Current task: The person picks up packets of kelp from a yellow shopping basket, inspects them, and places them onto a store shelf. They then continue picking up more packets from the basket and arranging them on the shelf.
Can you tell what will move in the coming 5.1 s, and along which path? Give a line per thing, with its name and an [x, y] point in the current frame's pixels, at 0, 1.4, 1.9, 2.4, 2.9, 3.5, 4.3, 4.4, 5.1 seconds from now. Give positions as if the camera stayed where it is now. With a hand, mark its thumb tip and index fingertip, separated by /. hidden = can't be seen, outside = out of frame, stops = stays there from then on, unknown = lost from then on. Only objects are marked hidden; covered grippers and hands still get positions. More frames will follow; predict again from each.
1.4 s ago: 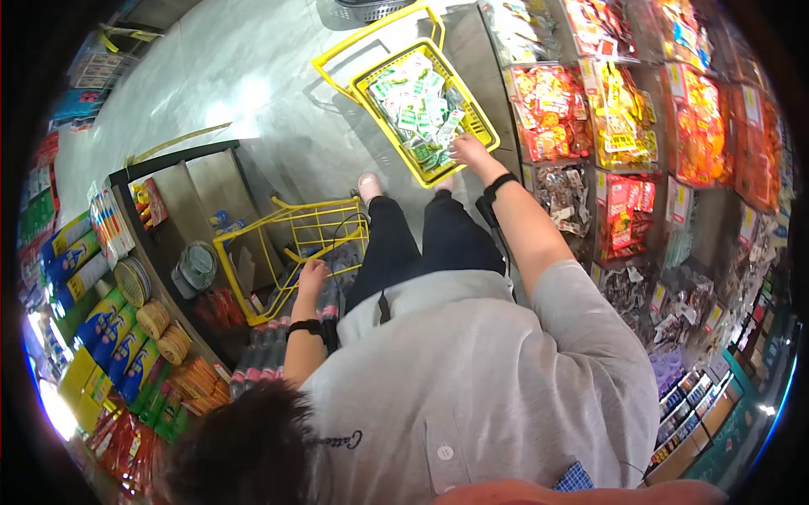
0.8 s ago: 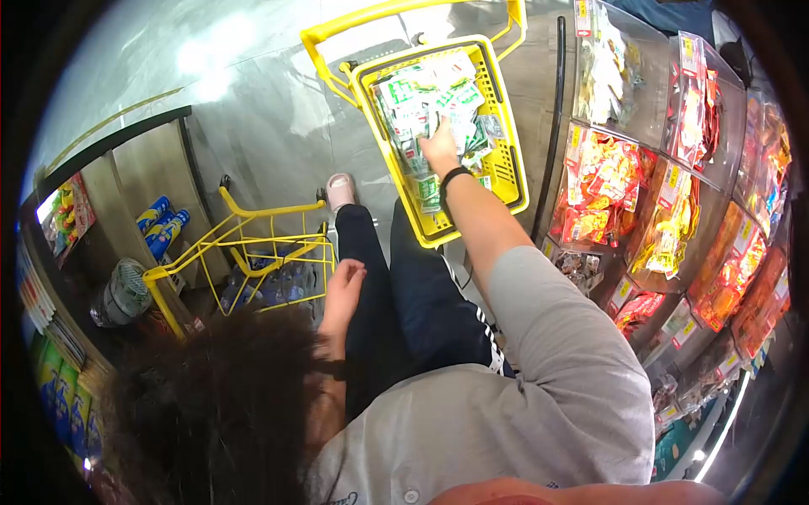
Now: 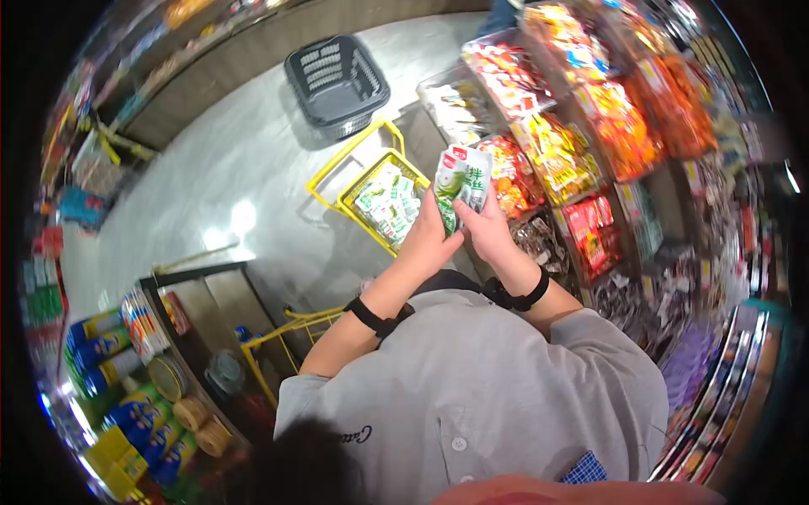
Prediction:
bunch of green and white kelp packets: [463, 181] [681, 237] [695, 225] [688, 231] [682, 258] [664, 254] [637, 224] [632, 222] [665, 239]
left hand: [466, 230]/[434, 182] [666, 218]/[661, 201] [706, 219]/[700, 200] [700, 196]/[701, 192] [707, 210]/[703, 199] [679, 201]/[673, 190] [640, 222]/[639, 215] [630, 208]/[631, 209] [661, 249]/[669, 227]
right hand: [456, 203]/[466, 172] [691, 250]/[694, 245] [693, 245]/[691, 229] [683, 259]/[684, 236] [702, 292]/[693, 255] [694, 270]/[692, 253] [630, 242]/[661, 222] [631, 251]/[659, 237] [652, 247]/[673, 242]

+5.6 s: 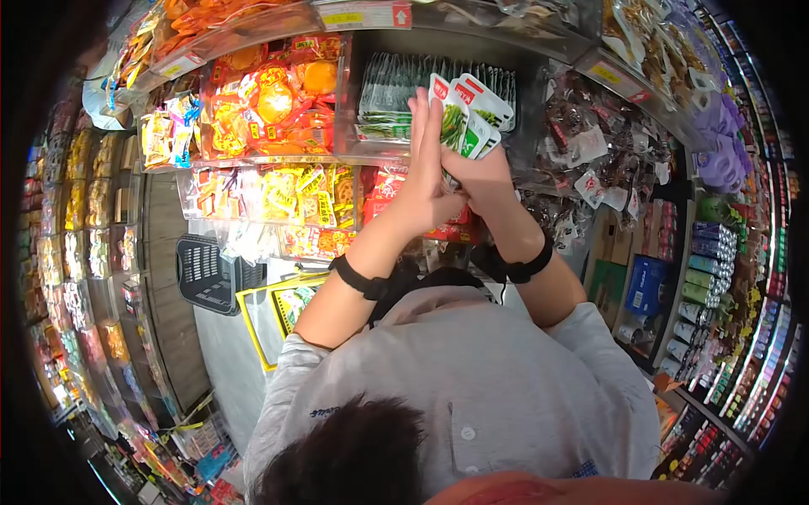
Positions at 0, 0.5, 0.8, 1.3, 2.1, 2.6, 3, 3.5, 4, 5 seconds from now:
bunch of green and white kelp packets: [468, 120] [363, 118] [350, 117] [356, 122] [394, 129] [406, 132] [408, 129] [399, 126] [381, 128] [439, 135]
left hand: [459, 191]/[431, 97] [300, 144]/[298, 127] [343, 156]/[346, 146] [366, 165]/[371, 150] [395, 159]/[382, 126] [405, 162]/[387, 136] [406, 157]/[389, 125] [399, 152]/[387, 120] [332, 144]/[335, 141] [384, 139]/[382, 139]
right hand: [438, 145]/[441, 112] [380, 145]/[375, 114] [373, 152]/[376, 125] [376, 156]/[374, 129] [415, 140]/[413, 130] [436, 134]/[438, 134] [436, 144]/[442, 142] [428, 153]/[430, 143] [425, 143]/[426, 144] [569, 178]/[575, 178]

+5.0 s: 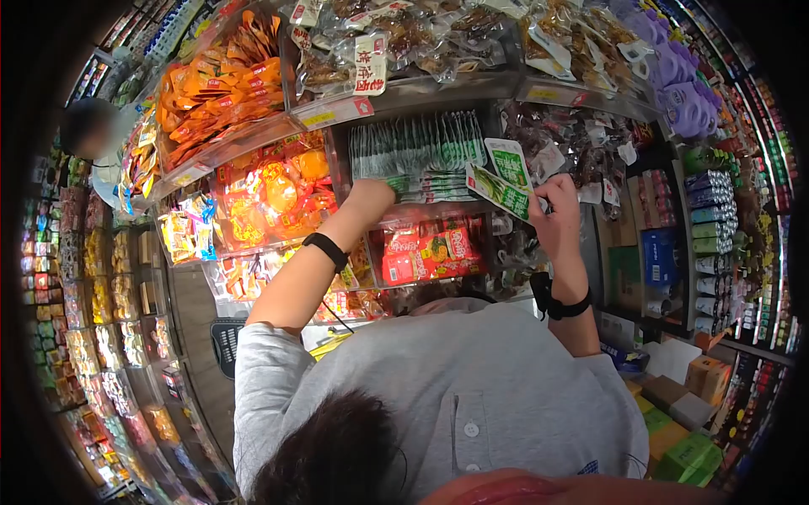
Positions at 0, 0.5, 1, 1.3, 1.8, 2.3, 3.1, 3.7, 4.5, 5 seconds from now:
bunch of green and white kelp packets: [423, 189] [442, 187] [422, 187] [419, 188] [424, 188] [447, 189] [399, 195] stops
pair of green and white kelp packets: [503, 182] [510, 190] [520, 199] [511, 195] [512, 210] [530, 211] [372, 228] [364, 242] [289, 397] [266, 476]
left hand: [380, 204]/[378, 205] [416, 208]/[423, 205] [383, 193]/[395, 173] [380, 197]/[384, 185] [391, 200]/[390, 199] [443, 187]/[444, 166] [375, 232]/[393, 205] [329, 257]/[353, 234] [280, 410]/[324, 317] [112, 448]/[102, 427]
right hand: [533, 197]/[538, 196] [539, 204]/[544, 203] [547, 217]/[552, 217] [541, 214]/[547, 215] [539, 227]/[543, 228] [555, 230]/[561, 233] [392, 259]/[391, 239] [408, 233]/[413, 195] unknown

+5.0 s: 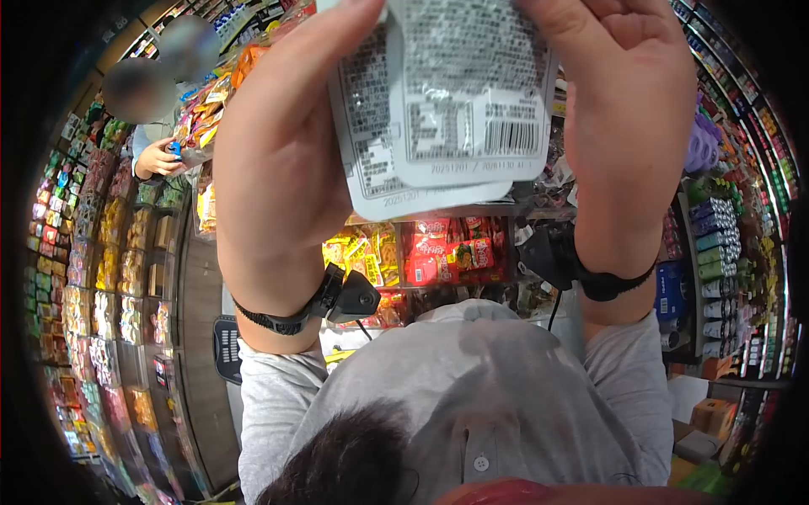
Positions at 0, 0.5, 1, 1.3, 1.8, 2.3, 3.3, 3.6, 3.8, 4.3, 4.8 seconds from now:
pair of green and white kelp packets: [449, 88] [420, 78] [394, 182] [415, 198] [427, 193] [446, 209] [392, 320] [371, 369] [385, 340] [429, 167] [403, 150]
left hand: [284, 43]/outside [346, 43]/[408, 35] [408, 213]/[401, 176] [382, 259]/[392, 228] [431, 250]/[421, 202] [462, 243]/[432, 195] [418, 350]/[384, 333] [386, 417]/[358, 407] [411, 441]/[402, 436] [418, 449]/[417, 449] [381, 404]/[381, 404]
right hand: outside [492, 25]/outside [380, 174]/[389, 152] [425, 153]/[430, 149] [429, 152]/[433, 143] [434, 192]/[437, 177] [388, 335]/[383, 318] [365, 367]/[359, 356] [380, 336]/[375, 325] [421, 162]/[421, 157] [395, 146]/[399, 144]

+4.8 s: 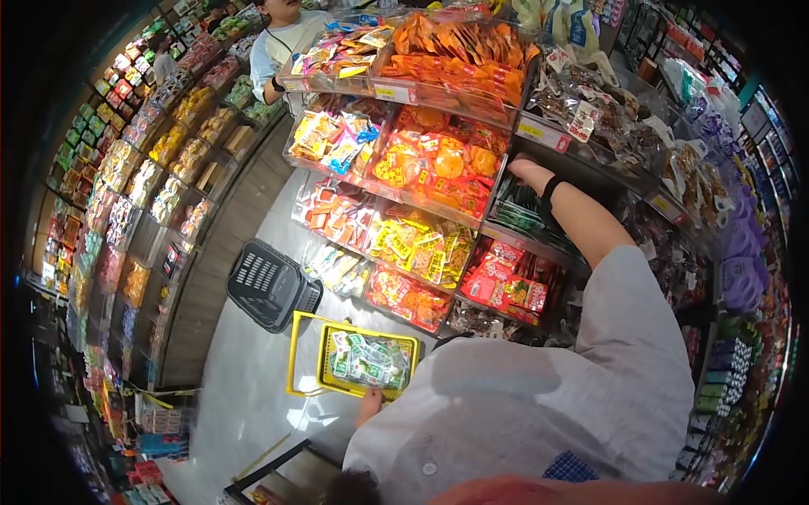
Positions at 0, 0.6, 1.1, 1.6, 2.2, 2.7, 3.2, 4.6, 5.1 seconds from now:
bunch of green and white kelp packets: hidden hidden hidden hidden [373, 352] [358, 356] [324, 388] [490, 356] [504, 286]
green and white kelp packet: hidden hidden hidden hidden hidden hidden [308, 357] [498, 327] [563, 255]
left hand: [378, 390]/[376, 390] [387, 413]/[386, 416] [381, 417]/[382, 417] [386, 463]/[393, 462] [399, 461]/[402, 458] [375, 441]/[376, 436] [331, 407]/[328, 395] [490, 367]/[493, 345] [504, 291]/[499, 271]
right hand: [507, 167]/[510, 167] [519, 163]/[514, 158] [504, 180]/[499, 176] [386, 370]/[390, 364] [374, 360]/[379, 346] [368, 363]/[366, 353] [320, 382]/[317, 374] [497, 357]/[489, 344] [561, 267]/[553, 257]

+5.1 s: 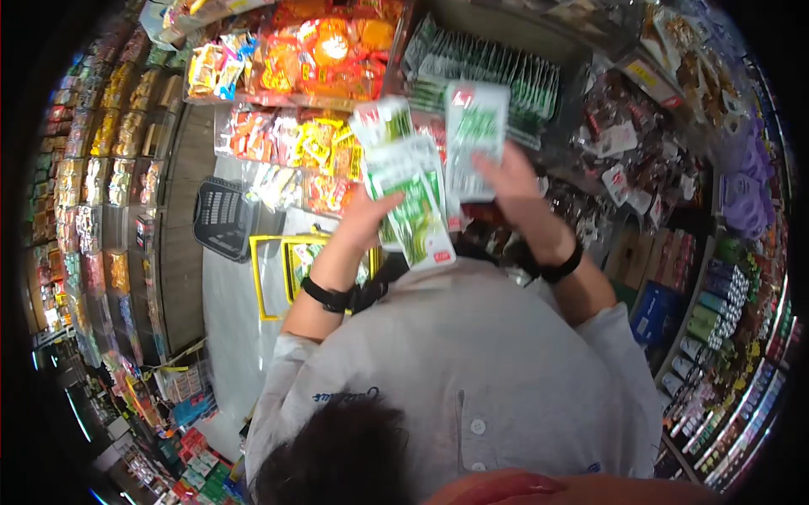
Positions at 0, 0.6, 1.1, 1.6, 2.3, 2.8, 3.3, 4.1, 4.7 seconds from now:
bunch of green and white kelp packets: [404, 187] [283, 150] [287, 128] [282, 159] [309, 119] [309, 120] [300, 144] [296, 126] [293, 110]
green and white kelp packet: [477, 139] [377, 119] [340, 99] [455, 52] [430, 43] [429, 49] [432, 52] [432, 54] [413, 45]
left hand: [401, 195]/[399, 167] [249, 132]/[278, 85] [240, 101]/[270, 66] [267, 159]/[285, 142] [299, 120]/[309, 106] [296, 121]/[307, 105] [289, 147]/[299, 127] unknown
right hand: [473, 157]/[464, 143] [375, 79]/[389, 32] [342, 45]/[362, 9] [453, 46]/[447, 47] [424, 29]/[430, 33] [420, 42]/[429, 43] [427, 43]/[441, 44] [431, 32]/[435, 35] [418, 32]/[430, 41]

